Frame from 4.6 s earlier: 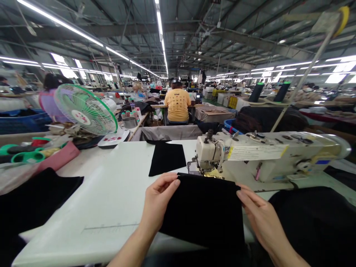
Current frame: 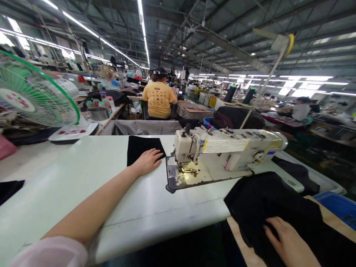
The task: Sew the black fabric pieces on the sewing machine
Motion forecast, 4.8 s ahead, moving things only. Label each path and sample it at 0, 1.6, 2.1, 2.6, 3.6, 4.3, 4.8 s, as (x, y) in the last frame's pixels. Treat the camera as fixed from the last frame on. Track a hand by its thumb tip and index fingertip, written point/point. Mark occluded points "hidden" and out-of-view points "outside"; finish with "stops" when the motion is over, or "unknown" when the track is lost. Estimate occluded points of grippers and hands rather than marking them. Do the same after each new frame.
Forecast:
black fabric piece: (270, 208) (300, 204) (310, 216) outside (200, 218) (161, 215) (141, 181)
right hand: (265, 225)/(263, 223) (280, 232)/(278, 221) (289, 215)/(288, 214) (349, 173)/(346, 168) (231, 215)/(212, 162) (185, 180)/(180, 168) (215, 189)/(201, 180)

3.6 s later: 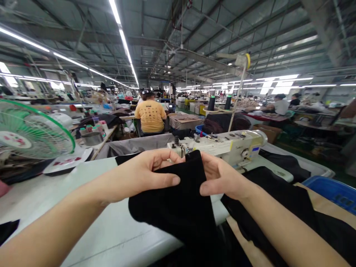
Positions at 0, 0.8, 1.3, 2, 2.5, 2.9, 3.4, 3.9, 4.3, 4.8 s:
black fabric piece: (178, 204) (157, 214) (140, 183) (168, 218) (170, 212) (167, 211) (174, 211) (172, 208) (172, 203) (150, 206)
left hand: (183, 179)/(179, 173) (132, 192)/(139, 182) unknown
right hand: (201, 200)/(189, 165) (174, 184)/(171, 175) (193, 185)/(182, 180) (188, 194)/(192, 200) (189, 187)/(185, 188) unknown

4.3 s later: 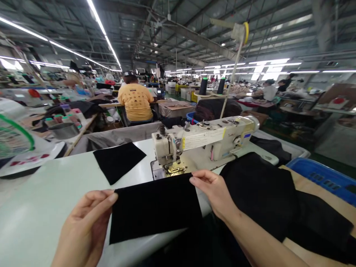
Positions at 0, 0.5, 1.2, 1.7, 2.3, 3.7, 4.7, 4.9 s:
black fabric piece: (156, 208) (122, 220) (149, 220) (149, 215) (146, 184) (125, 161) (120, 163) (120, 163)
black fabric piece: (259, 193) (259, 193) (259, 193) (259, 193) (259, 193) (251, 188) (199, 221) (172, 207)
left hand: (118, 199)/(103, 201) (94, 180)/(80, 186) (163, 175)/(162, 174) (164, 173)/(163, 170) (167, 206)/(176, 201) (157, 170)/(155, 167) (167, 206)/(162, 210) (146, 176)/(138, 173)
right hand: (189, 179)/(191, 177) (183, 219)/(183, 209) (187, 225)/(181, 230) (187, 224)/(178, 225) (180, 204)/(170, 202) (246, 204)/(245, 208) (220, 213)/(219, 206) (201, 163)/(204, 165)

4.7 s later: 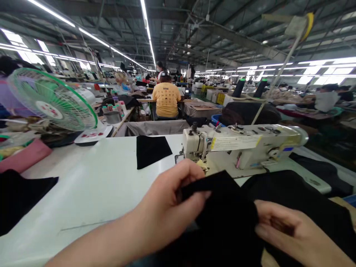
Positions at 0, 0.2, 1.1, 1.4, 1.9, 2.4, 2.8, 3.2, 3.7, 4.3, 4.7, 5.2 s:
black fabric piece: (225, 219) (203, 202) (181, 240) (168, 214) (173, 206) (179, 200) (180, 199) (192, 189) (178, 185) (176, 206) (176, 197) (178, 180)
left hand: (205, 192)/(202, 194) (188, 161)/(181, 158) (143, 228)/(144, 228) (153, 192)/(153, 190) (157, 188)/(157, 181) (156, 173)/(155, 173) (157, 173)/(153, 175) (157, 174)/(146, 172) (156, 149)/(151, 145) (185, 170)/(185, 169) (186, 165)/(187, 163) (188, 214)/(200, 210)
right hand: (250, 218)/(247, 212) (236, 163)/(237, 166) (215, 220)/(211, 222) (192, 194)/(192, 196) (199, 189)/(198, 190) (213, 181)/(213, 179) (217, 180)/(218, 178) (218, 176)/(218, 177) (212, 206)/(213, 200) (206, 222)/(201, 225) (203, 216)/(197, 218) (202, 210)/(194, 205)

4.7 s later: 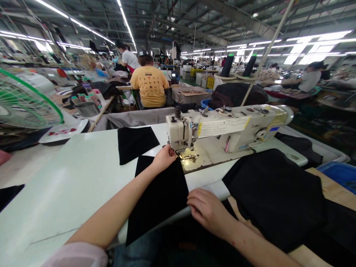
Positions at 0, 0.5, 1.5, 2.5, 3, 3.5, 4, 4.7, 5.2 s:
black fabric piece: (159, 194) (158, 177) (150, 148) (135, 136) stops
black fabric piece: (274, 194) (274, 194) (274, 194) (282, 225) (192, 185) (66, 189) (158, 216) (166, 193) (159, 203)
left hand: (174, 156)/(174, 153) (177, 206)/(189, 200) (169, 160)/(169, 151) (259, 208)/(247, 170) (175, 140)/(167, 136) unknown
right hand: (193, 206)/(186, 208) (192, 200)/(182, 196) (233, 185)/(229, 184) (272, 220)/(258, 205) (233, 164)/(237, 169) (217, 191)/(208, 179) (191, 207)/(201, 221) (189, 170)/(185, 170) (196, 178)/(196, 171)

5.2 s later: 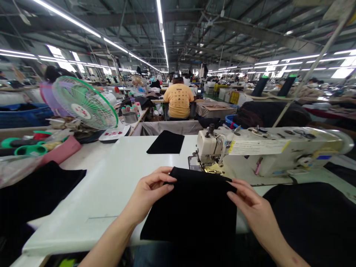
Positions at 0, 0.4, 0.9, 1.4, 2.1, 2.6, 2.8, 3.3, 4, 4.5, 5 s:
black fabric piece: (192, 208) (198, 209) (200, 205) (203, 205) (196, 200) (177, 196) (180, 211) (184, 204) (184, 189) (184, 164) (180, 156)
left hand: (174, 186)/(175, 183) (176, 178)/(177, 178) (174, 175)/(172, 177) (176, 173)/(171, 175) (166, 180)/(157, 178) (180, 149)/(174, 146) (198, 168)/(197, 166) (201, 169)/(201, 166) (205, 228)/(217, 225) (203, 187)/(208, 187) (200, 173)/(203, 168)
right hand: (229, 193)/(226, 186) (240, 188)/(233, 183) (238, 191)/(238, 189) (240, 189)/(239, 185) (241, 187)/(243, 185) (223, 221)/(225, 218) (218, 226)/(219, 226) (223, 228)/(218, 232) (223, 229)/(213, 221) (212, 188)/(207, 188) (223, 191)/(217, 184)

